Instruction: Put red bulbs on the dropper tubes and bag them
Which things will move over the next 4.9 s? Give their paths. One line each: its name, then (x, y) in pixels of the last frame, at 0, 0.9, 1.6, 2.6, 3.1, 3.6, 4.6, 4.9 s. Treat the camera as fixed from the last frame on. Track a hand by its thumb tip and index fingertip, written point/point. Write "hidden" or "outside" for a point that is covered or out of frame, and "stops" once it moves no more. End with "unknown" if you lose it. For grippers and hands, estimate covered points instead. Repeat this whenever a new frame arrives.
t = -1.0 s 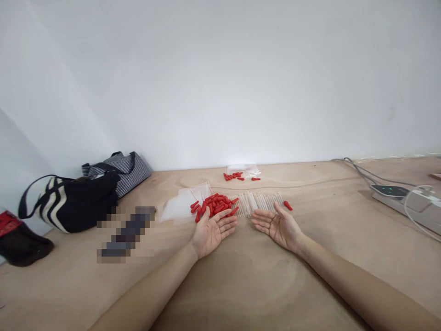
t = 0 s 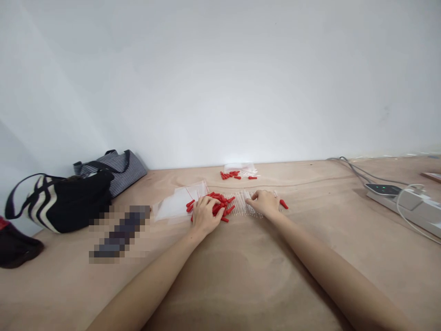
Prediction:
red rubber bulb: hidden (212, 206) (235, 222) (231, 225) (231, 227) (231, 224) (261, 188) (281, 193)
clear dropper tube: (249, 200) (251, 191) (246, 220) (244, 225) (243, 226) (243, 223) (273, 196) (288, 202)
left hand: (222, 208)/(220, 207) (216, 204)/(216, 207) (237, 224)/(240, 223) (236, 226)/(237, 229) (237, 228)/(237, 231) (237, 227)/(237, 227) (231, 223)/(230, 206) (230, 222)/(233, 217)
right hand: (248, 200)/(253, 201) (250, 194)/(253, 199) (250, 224)/(245, 224) (250, 226)/(245, 228) (246, 226)/(243, 230) (246, 224)/(242, 228) (273, 199)/(268, 199) (287, 199)/(286, 202)

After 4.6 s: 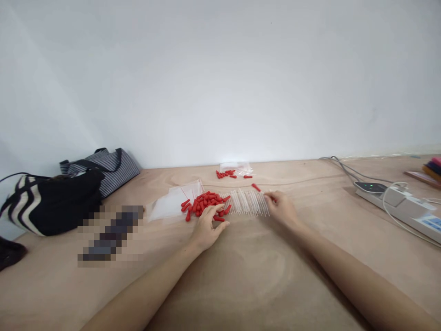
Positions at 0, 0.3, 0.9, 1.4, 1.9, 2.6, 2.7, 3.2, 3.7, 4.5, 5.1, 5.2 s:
red rubber bulb: (256, 188) (275, 192) stops
clear dropper tube: (267, 195) (282, 201) stops
red rubber bulb: (278, 202) (278, 202) (281, 197) (238, 222) (234, 224) (232, 222) (231, 219) (225, 215) (223, 217) (229, 224) stops
clear dropper tube: hidden hidden hidden hidden hidden (273, 200) (266, 189) (239, 216) (237, 218) (242, 224) stops
left hand: (226, 222)/(225, 206) (225, 221)/(228, 217) (226, 222)/(228, 220) (236, 229)/(241, 219) (232, 227)/(235, 225) (231, 224)/(233, 223) (230, 223)/(231, 221) (225, 218)/(230, 213) (228, 219)/(230, 217) (233, 225)/(235, 227) stops
right hand: (267, 198)/(262, 199) (281, 198)/(280, 201) (277, 198)/(278, 200) (237, 224)/(237, 226) (272, 196)/(276, 200) (271, 194)/(274, 201) (267, 195)/(268, 200) (252, 220)/(243, 220) (243, 220)/(239, 222) (245, 223)/(245, 231) (244, 224)/(246, 236) (244, 223)/(247, 235)

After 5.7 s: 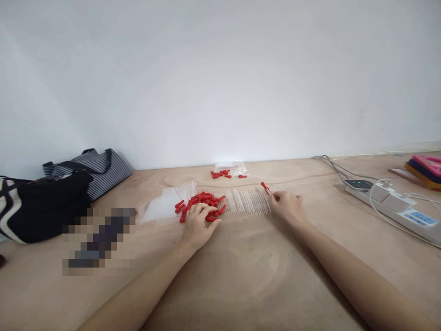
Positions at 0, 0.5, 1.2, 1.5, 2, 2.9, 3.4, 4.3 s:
red rubber bulb: (267, 191) (267, 191) (282, 190) (280, 189) (274, 190) (270, 189) stops
red rubber bulb: (264, 186) (265, 191) (273, 190) (268, 190) (261, 189) stops
red rubber bulb: hidden (219, 212) (224, 223) (224, 223) (225, 223) (220, 218) (218, 222) (218, 221)
left hand: (219, 219)/(217, 211) (224, 213)/(220, 208) (222, 224)/(223, 224) (223, 224)/(223, 224) (223, 224)/(224, 225) (220, 220)/(225, 219) (222, 221)/(224, 223) (223, 221)/(225, 222)
right hand: (269, 194)/(269, 202) (271, 197)/(272, 199) (269, 201)/(270, 205) (277, 193)/(279, 195) (277, 189)/(275, 197) (246, 220)/(236, 217) (240, 224)/(233, 224) (238, 226)/(234, 228)

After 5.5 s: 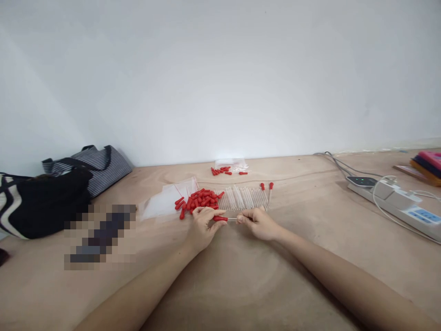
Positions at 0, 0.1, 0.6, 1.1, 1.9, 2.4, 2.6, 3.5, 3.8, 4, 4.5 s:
red rubber bulb: (220, 219) (220, 219) (221, 222) (221, 222) (269, 183) (265, 186) stops
clear dropper tube: (235, 219) (235, 219) (235, 221) (235, 220) (276, 191) (270, 195) hidden hidden hidden hidden (270, 198)
red rubber bulb: hidden hidden hidden hidden hidden hidden hidden (206, 209) (228, 221) (229, 224) (218, 214)
clear dropper tube: hidden hidden hidden hidden hidden hidden hidden hidden hidden (263, 199) (239, 209)
left hand: (227, 221)/(226, 214) (227, 221)/(226, 216) (229, 223)/(229, 223) (229, 225)/(230, 219) (220, 220)/(220, 211) (219, 219)/(221, 214) (219, 219)/(220, 214) (212, 206)/(212, 206) (227, 222)/(230, 222) (228, 225)/(231, 226) (218, 215)/(223, 213)
right hand: (237, 218)/(238, 227) (237, 220)/(237, 223) (236, 218)/(240, 229) (237, 217)/(239, 227) (274, 190)/(274, 190) (272, 199)/(270, 195) (274, 199)/(273, 199) (264, 201)/(266, 204) (264, 200)/(267, 207) (265, 198)/(267, 207) (249, 214)/(246, 216)

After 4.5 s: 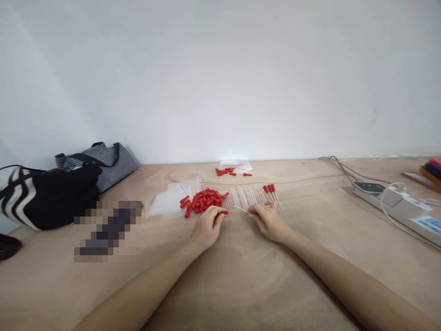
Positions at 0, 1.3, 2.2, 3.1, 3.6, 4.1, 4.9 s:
red rubber bulb: (223, 213) (224, 217) (228, 222) (225, 217) (237, 197) (267, 188) (267, 188)
clear dropper tube: (243, 210) (237, 217) (239, 222) (237, 218) (249, 205) (273, 197) (274, 199)
left hand: (222, 214)/(227, 213) (229, 218)/(229, 218) (232, 223)/(232, 225) (228, 219)/(230, 218) (225, 217)/(221, 198) (223, 219)/(225, 213) (218, 216)/(218, 210)
right hand: (253, 215)/(250, 216) (245, 219)/(239, 220) (244, 222)/(239, 225) (244, 220)/(241, 223) (253, 206)/(252, 211) (272, 195)/(273, 198) (270, 201)/(271, 202)

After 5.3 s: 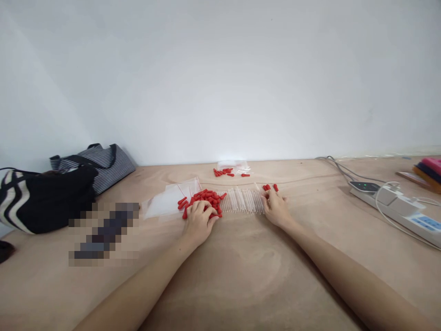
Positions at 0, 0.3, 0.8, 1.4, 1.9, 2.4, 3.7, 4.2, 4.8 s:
red rubber bulb: (211, 213) (220, 214) (222, 214) (222, 218) (223, 222) (225, 224) (225, 219) (262, 190) (264, 190)
clear dropper tube: (263, 200) (244, 206) (237, 215) (235, 217) (236, 221) (237, 223) (237, 221) (269, 198) hidden
left hand: (216, 216)/(216, 217) (220, 216)/(223, 213) (222, 217)/(225, 216) (225, 219)/(228, 218) (228, 221)/(229, 223) (232, 223)/(231, 226) (228, 219)/(230, 219) (218, 215)/(218, 210) (222, 215)/(227, 215)
right hand: (264, 198)/(262, 198) (251, 211)/(244, 210) (243, 219)/(240, 222) (242, 220)/(235, 220) (243, 221)/(239, 225) (241, 221)/(241, 230) (241, 223)/(239, 229) (270, 198)/(269, 200) (265, 200)/(266, 206)

